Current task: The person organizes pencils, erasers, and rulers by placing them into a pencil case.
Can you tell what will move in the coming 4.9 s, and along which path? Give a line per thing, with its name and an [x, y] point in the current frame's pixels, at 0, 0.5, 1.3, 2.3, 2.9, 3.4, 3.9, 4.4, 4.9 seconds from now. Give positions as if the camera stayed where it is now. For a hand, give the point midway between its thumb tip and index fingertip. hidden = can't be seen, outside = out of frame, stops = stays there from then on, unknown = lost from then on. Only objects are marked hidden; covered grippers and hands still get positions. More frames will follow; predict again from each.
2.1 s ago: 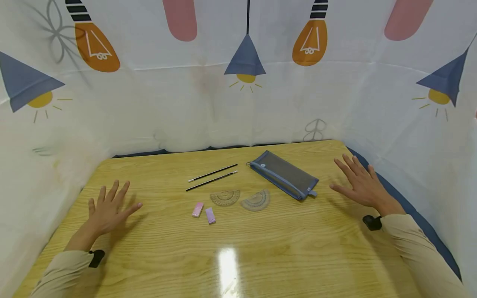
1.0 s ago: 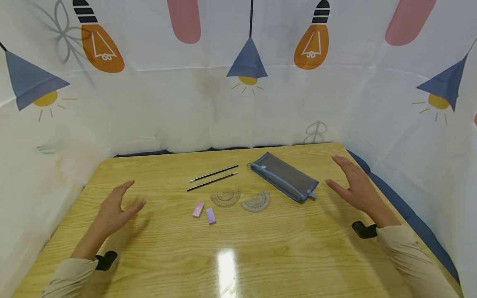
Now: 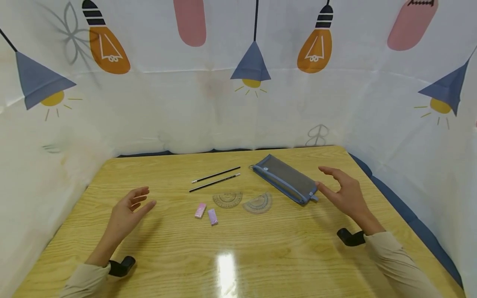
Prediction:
left hand: [149, 197] [158, 201] [171, 205] [182, 206] [188, 211] [194, 212] [198, 213] stops
right hand: [322, 177] [314, 183] [307, 190] [304, 194] [302, 196] stops

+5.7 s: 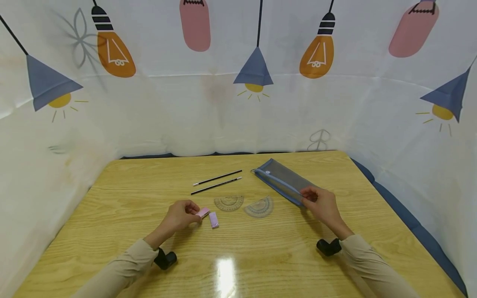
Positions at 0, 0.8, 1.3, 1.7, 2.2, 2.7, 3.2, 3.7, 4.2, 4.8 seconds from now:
pink eraser: [202, 214] [202, 213] [200, 211] [198, 206] [199, 202] [202, 200] [205, 198] [208, 196] [212, 192] [217, 188]
left hand: [199, 219] [198, 218] [195, 215] [195, 211] [195, 207] [198, 205] [201, 203] [204, 202] [208, 198] [215, 192]
right hand: [303, 198] [306, 194] [305, 191] [305, 189] [306, 188] [306, 187] [307, 186] stops

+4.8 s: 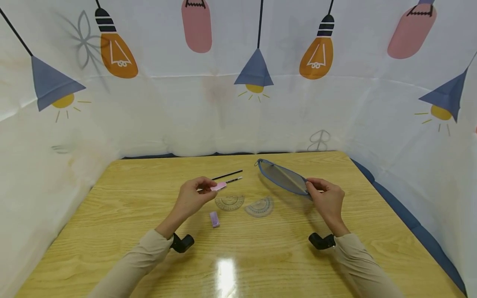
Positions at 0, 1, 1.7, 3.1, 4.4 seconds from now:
pink eraser: [218, 187] [234, 181] [245, 181] [254, 178] [273, 180]
left hand: [216, 191] [231, 185] [242, 185] [253, 182] [273, 184]

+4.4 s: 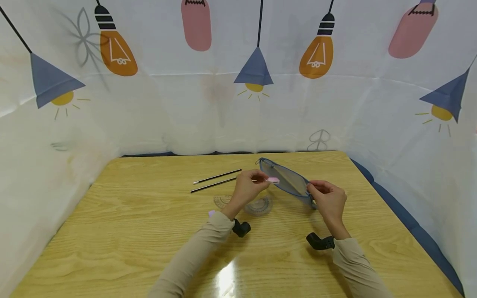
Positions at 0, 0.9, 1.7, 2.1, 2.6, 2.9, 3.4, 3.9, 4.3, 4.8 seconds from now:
pink eraser: [272, 180] [279, 181] [280, 185] [280, 186] [280, 187] [281, 188] [283, 188] [284, 184] stops
left hand: [271, 183] [279, 183] [281, 184] [282, 184] [281, 185] [282, 185] [282, 186] [283, 184] stops

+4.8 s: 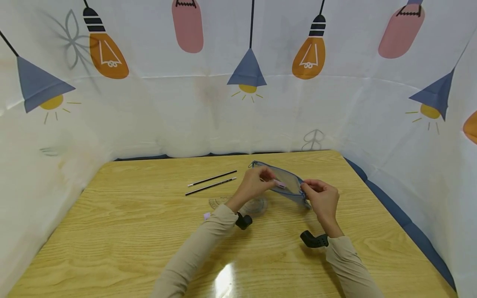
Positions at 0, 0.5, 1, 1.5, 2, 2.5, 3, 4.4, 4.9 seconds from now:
left hand: [278, 183] [269, 185] [257, 184] [247, 184] [238, 186] [226, 189] [219, 192] [204, 210] [205, 216]

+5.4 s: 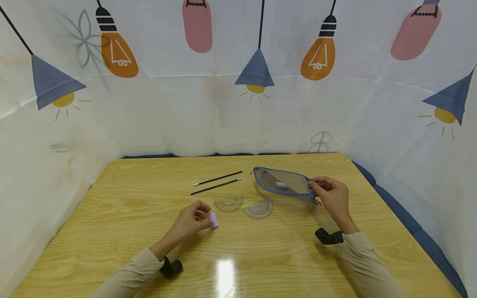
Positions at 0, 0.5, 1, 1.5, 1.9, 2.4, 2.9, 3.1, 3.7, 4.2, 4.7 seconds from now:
purple eraser: [213, 220] [213, 220] [213, 220] [213, 218] [213, 216] [212, 210] [211, 205] [211, 204] [213, 202] [216, 200] [222, 196]
left hand: [210, 221] [212, 223] [211, 225] [211, 224] [211, 221] [212, 215] [210, 210] [210, 209] [212, 206] [216, 204] [221, 200]

